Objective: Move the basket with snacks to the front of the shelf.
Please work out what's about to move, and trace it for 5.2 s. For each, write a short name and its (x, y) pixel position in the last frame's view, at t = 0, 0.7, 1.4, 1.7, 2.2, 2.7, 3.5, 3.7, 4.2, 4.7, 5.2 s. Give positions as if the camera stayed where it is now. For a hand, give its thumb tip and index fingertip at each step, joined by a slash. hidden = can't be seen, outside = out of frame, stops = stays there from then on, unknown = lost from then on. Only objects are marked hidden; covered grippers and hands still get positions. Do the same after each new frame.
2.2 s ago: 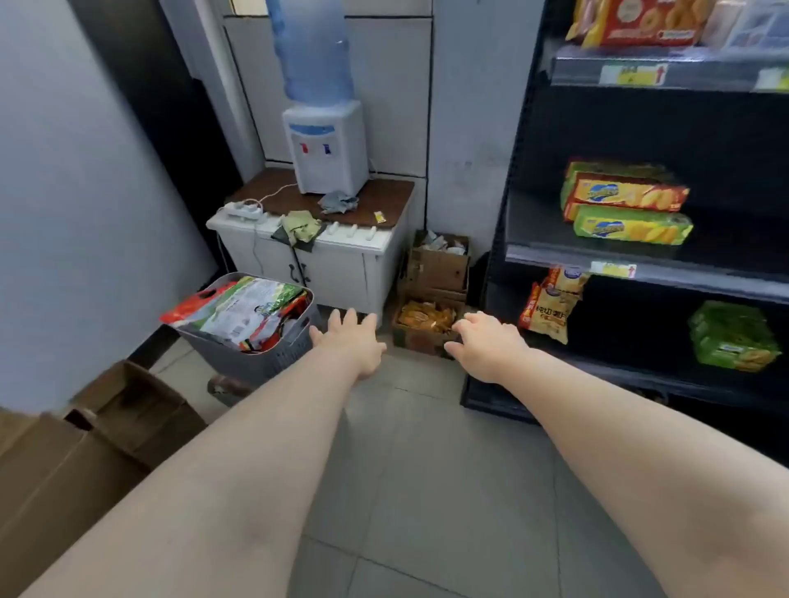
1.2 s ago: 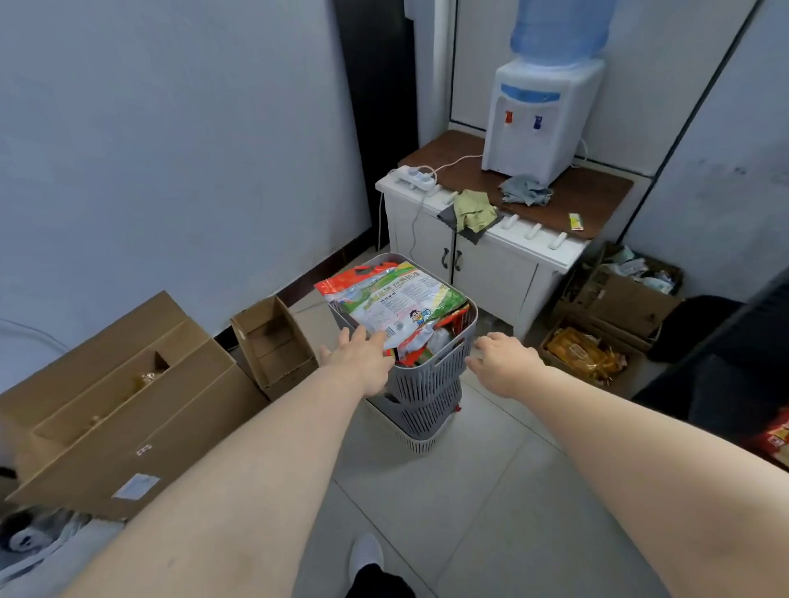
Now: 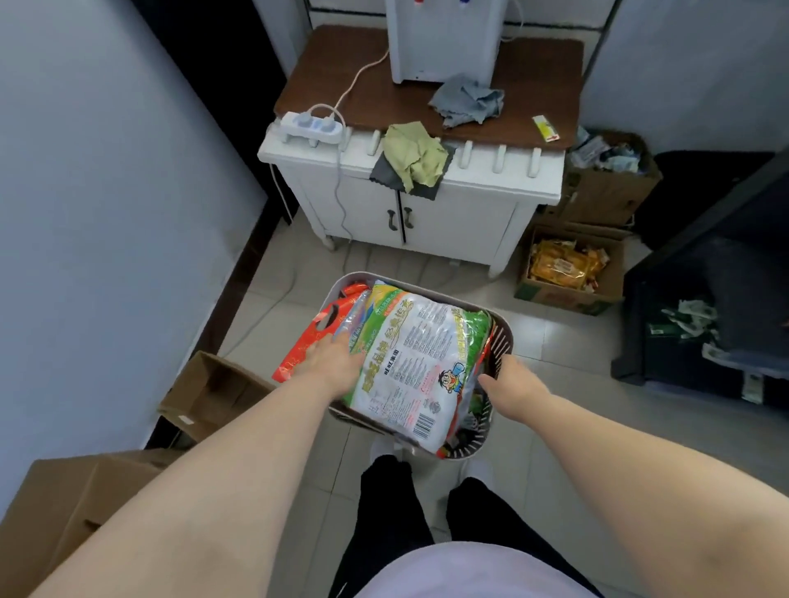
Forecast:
gray slotted plastic basket: (407, 367) (411, 368) (410, 373) (408, 371) (478, 403) (658, 581) outside outside outside outside outside
orange rice cracker bag with red handle: (394, 358) (390, 357) (388, 358) (387, 357) (469, 406) outside outside outside outside hidden hidden
left hand: (365, 352)/(350, 335) (331, 326)/(322, 332) (335, 308)/(327, 326) (330, 304)/(321, 318) (418, 325)/(398, 341) (667, 506)/(616, 492) outside outside outside unknown
right hand: (479, 374)/(493, 371) (473, 379)/(495, 390) (489, 397)/(507, 393) (499, 392)/(510, 395) (608, 457)/(598, 478) outside outside outside unknown

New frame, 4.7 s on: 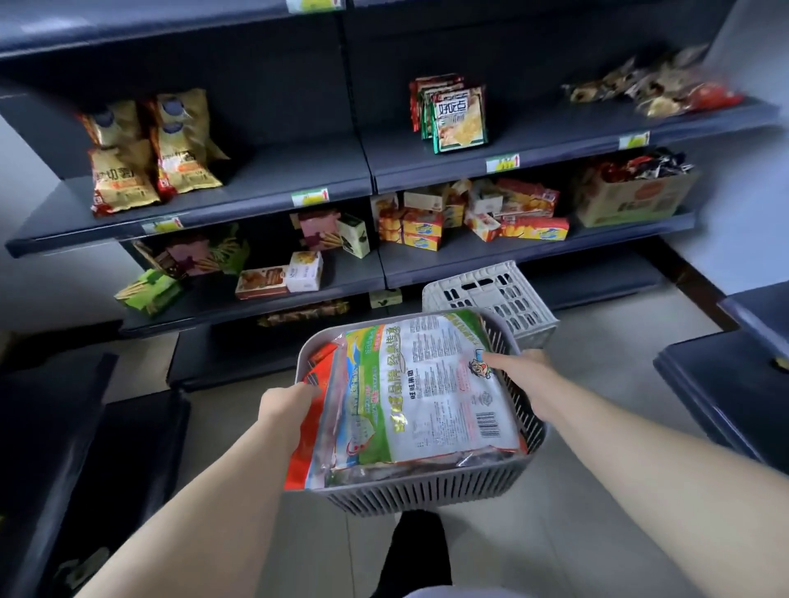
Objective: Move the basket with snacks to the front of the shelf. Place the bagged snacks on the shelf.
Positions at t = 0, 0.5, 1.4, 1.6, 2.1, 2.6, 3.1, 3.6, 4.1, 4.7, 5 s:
gray slotted plastic basket: (419, 413) (456, 320) (494, 295) (494, 297) (501, 292) stops
orange rice cracker bag with red handle: (407, 398) (453, 263) (509, 237) (510, 238) (505, 233) (507, 228) (522, 179) (550, 132) (554, 135) (479, 193) (330, 197)
left hand: (324, 394)/(316, 401) (390, 282)/(385, 289) (449, 265)/(447, 270) (446, 265)/(445, 273) (440, 278)/(441, 282) (459, 272)/(455, 271) (477, 206)/(483, 203) (483, 183)/(484, 188) (489, 186)/(478, 200) (424, 234)/(387, 263) (287, 243)/(261, 274)
right hand: (474, 360)/(490, 365) (511, 268)/(527, 265) (549, 237)/(555, 236) (550, 238)/(554, 236) (516, 238)/(493, 226) (506, 256)/(491, 235) (516, 255)/(521, 214) (559, 166)/(574, 153) (571, 146)/(567, 146) (491, 168)/(491, 175) (373, 208)/(375, 159)

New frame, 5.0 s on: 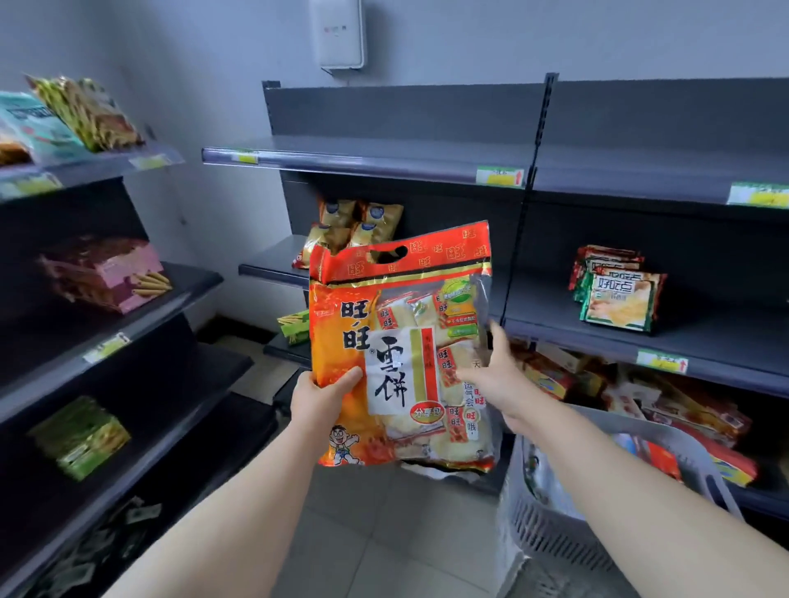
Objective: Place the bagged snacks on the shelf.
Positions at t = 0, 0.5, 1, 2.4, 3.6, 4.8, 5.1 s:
orange rice cracker bag with red handle: (404, 351) (265, 206) (276, 74) (293, 92) (302, 93) stops
left hand: (364, 365)/(337, 377) (222, 220)/(211, 231) (232, 93)/(226, 101) (268, 110)/(265, 103) (389, 140)/(409, 124) (538, 362)/(546, 365) (569, 377)/(575, 382)
right hand: (451, 368)/(478, 323) (318, 236)/(339, 212) (319, 124)/(331, 93) (301, 119)/(323, 102) (419, 165)/(432, 147) (632, 442)/(640, 438) (652, 474)/(653, 481)

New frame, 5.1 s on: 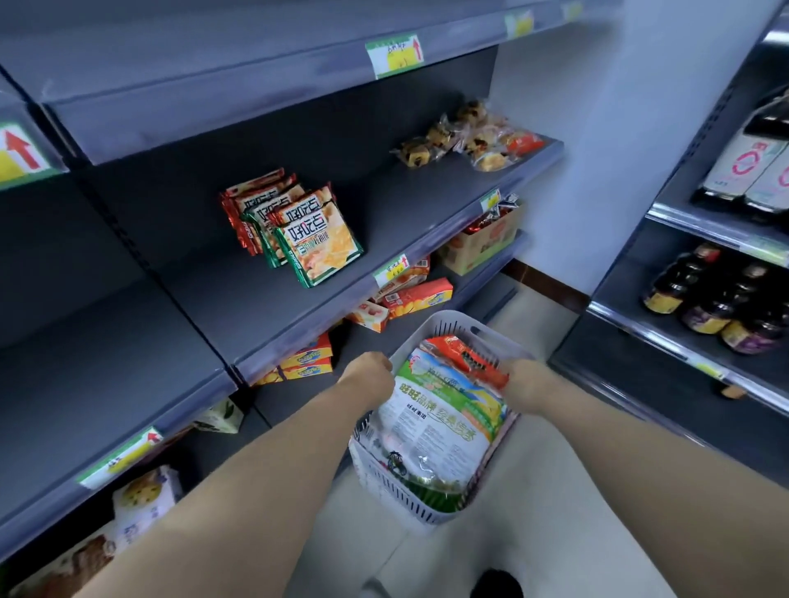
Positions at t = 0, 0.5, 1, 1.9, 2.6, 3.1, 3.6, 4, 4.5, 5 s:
orange rice cracker bag with red handle: (441, 417) (441, 421) (441, 420) (414, 418) (329, 361) (232, 462) outside hidden hidden hidden
left hand: (383, 372)/(385, 367) (409, 370)/(404, 365) (428, 389)/(421, 386) (480, 436)/(413, 418) (393, 396)/(347, 386) (173, 526)/(166, 530) unknown
right hand: (501, 386)/(499, 387) (507, 374)/(502, 371) (493, 364)/(477, 349) (420, 355)/(424, 367) (302, 274)/(296, 276) (299, 395)/(298, 358) outside unknown

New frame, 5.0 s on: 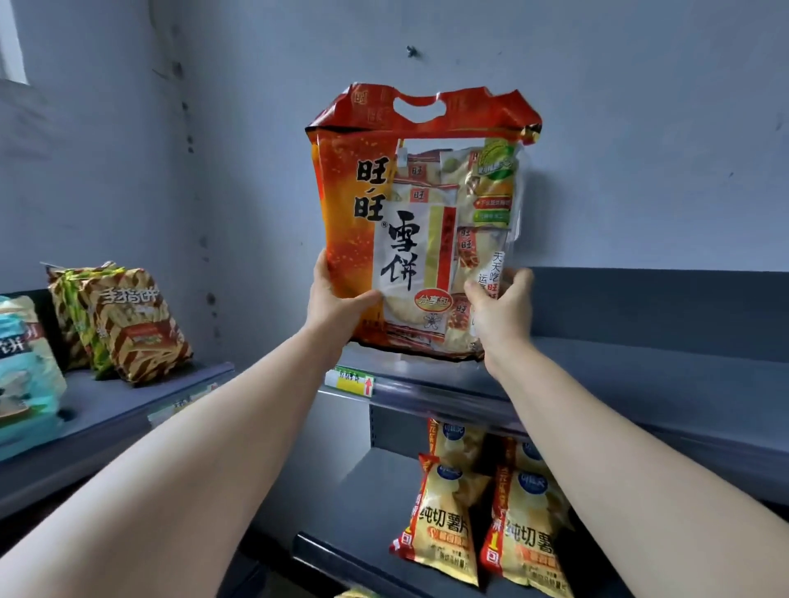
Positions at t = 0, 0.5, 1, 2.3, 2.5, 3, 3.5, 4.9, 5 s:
orange rice cracker bag with red handle: (422, 224) (415, 297) stops
left hand: (382, 289)/(335, 247) (376, 319)/(360, 303) (463, 321)/(488, 296) unknown
right hand: (474, 276)/(498, 272) (427, 332)/(459, 308) (531, 353)/(530, 321) unknown

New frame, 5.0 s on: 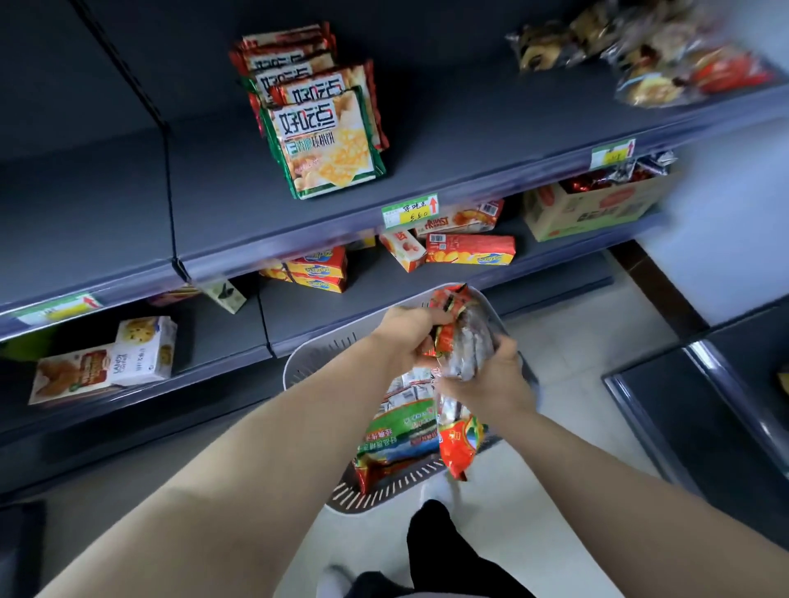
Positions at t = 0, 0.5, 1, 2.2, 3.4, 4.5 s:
smaller red rice cracker bag: (459, 376) (388, 432) (100, 491) hidden hidden hidden
left hand: (454, 322)/(446, 324) (327, 332)/(318, 355) outside outside unknown
right hand: (440, 379)/(491, 343) (412, 442)/(424, 413) (143, 429)/(255, 391) outside unknown

